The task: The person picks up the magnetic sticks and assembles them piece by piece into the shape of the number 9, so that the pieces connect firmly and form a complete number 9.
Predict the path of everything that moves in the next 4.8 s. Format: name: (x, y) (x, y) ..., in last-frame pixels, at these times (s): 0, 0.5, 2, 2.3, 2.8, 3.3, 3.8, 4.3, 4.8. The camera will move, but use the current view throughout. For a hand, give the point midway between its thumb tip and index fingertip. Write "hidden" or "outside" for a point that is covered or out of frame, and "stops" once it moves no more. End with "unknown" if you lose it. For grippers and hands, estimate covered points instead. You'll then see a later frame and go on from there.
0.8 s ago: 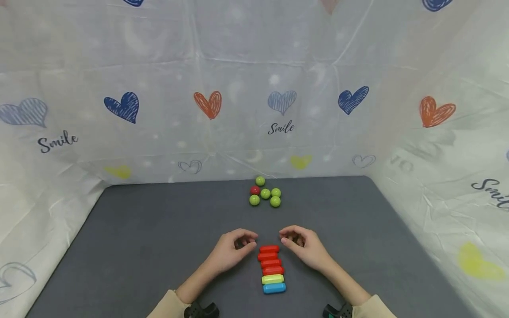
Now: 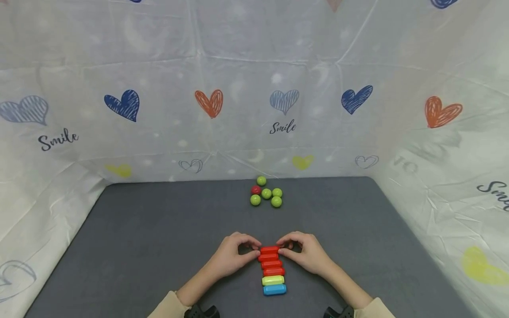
red magnetic stick: (270, 250) (270, 250) (268, 230) (268, 224) stops
green magnetic ball: (276, 201) (276, 201) (276, 201) (276, 201) (276, 201) (276, 201) (275, 200) (276, 201) (278, 217)
left hand: (260, 250) (259, 250) (260, 230) stops
right hand: (275, 249) (275, 250) (273, 229) (272, 225) (272, 221) (279, 202) (272, 200) (273, 201) (275, 218)

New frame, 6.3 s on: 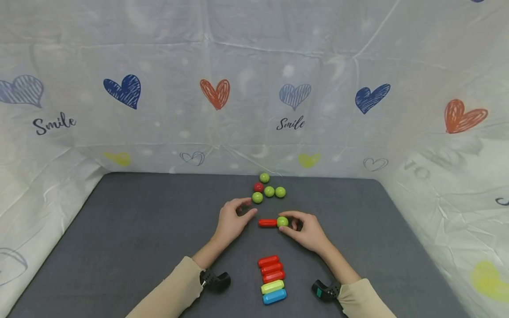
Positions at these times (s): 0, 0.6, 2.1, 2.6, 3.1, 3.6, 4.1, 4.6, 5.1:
green magnetic ball: (258, 197) (257, 196) (253, 222) stops
left hand: (254, 206) (257, 196) (252, 223) (252, 223) (252, 223) (250, 219) (263, 252) (265, 260) (265, 262)

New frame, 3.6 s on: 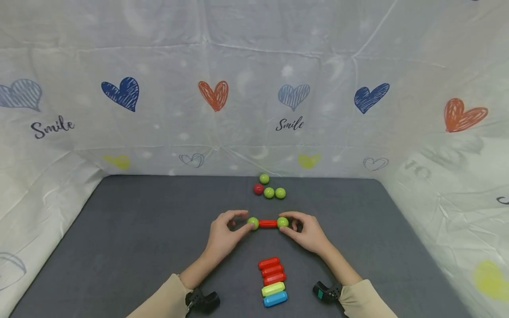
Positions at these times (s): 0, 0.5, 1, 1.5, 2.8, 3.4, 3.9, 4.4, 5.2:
red magnetic stick: (269, 262) (269, 262) (270, 262) (270, 261) (245, 232) (241, 230) (244, 233) (249, 239) (249, 240)
left hand: (250, 221) (263, 254) (265, 262) (265, 263) (240, 235) (237, 233) (241, 240) (247, 245) (248, 242)

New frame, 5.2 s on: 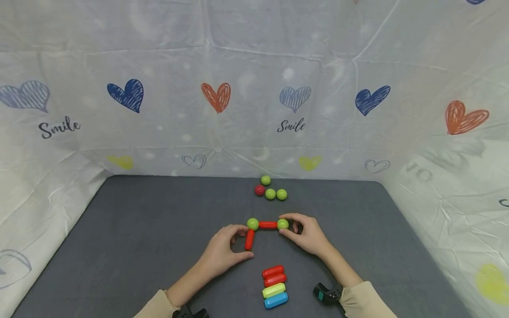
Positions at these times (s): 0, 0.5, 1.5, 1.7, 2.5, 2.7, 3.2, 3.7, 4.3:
green magnetic ball: (282, 194) (282, 194) (282, 194) (282, 194) (282, 194) (282, 194) (282, 195) (284, 195) (287, 210)
left hand: (249, 243) (253, 232) (256, 231) (256, 231) (256, 232) (257, 232) (257, 232) (257, 231) (255, 227)
right hand: (277, 226) (278, 225) (279, 223) (282, 216) (284, 195) (280, 193) (278, 195) (281, 195) (285, 211)

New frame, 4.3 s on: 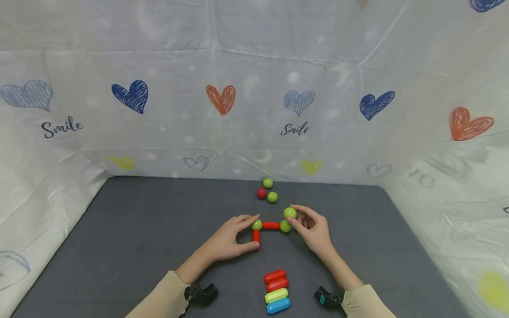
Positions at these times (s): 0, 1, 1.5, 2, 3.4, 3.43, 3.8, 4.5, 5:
green magnetic ball: (290, 214) (264, 256) (261, 256) (259, 255) (257, 250) stops
right hand: (288, 214) (262, 257) (261, 257) (258, 257) (258, 252) (258, 252) (261, 249) (278, 271) (276, 274)

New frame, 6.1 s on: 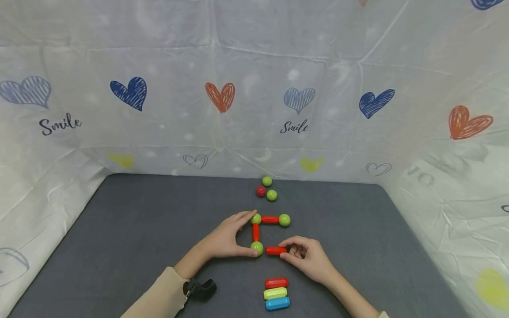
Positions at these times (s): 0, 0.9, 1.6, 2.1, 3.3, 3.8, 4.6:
right hand: (278, 252) (276, 252) (275, 250) (275, 251) (276, 251) (277, 272) (279, 281)

